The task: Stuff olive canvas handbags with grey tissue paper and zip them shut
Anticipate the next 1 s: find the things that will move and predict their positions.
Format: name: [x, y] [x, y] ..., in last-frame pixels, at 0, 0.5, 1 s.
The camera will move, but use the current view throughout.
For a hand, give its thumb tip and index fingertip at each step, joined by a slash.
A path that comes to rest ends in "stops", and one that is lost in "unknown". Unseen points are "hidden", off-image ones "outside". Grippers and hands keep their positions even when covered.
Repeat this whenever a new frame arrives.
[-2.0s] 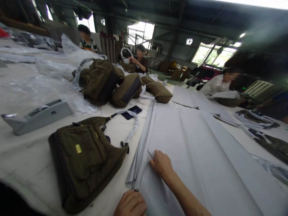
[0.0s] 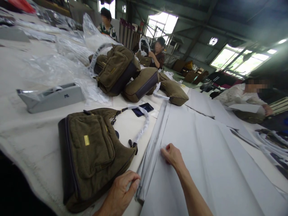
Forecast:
left hand: [139, 180]/[141, 184] [138, 179]/[139, 184] [158, 153]/[160, 157]

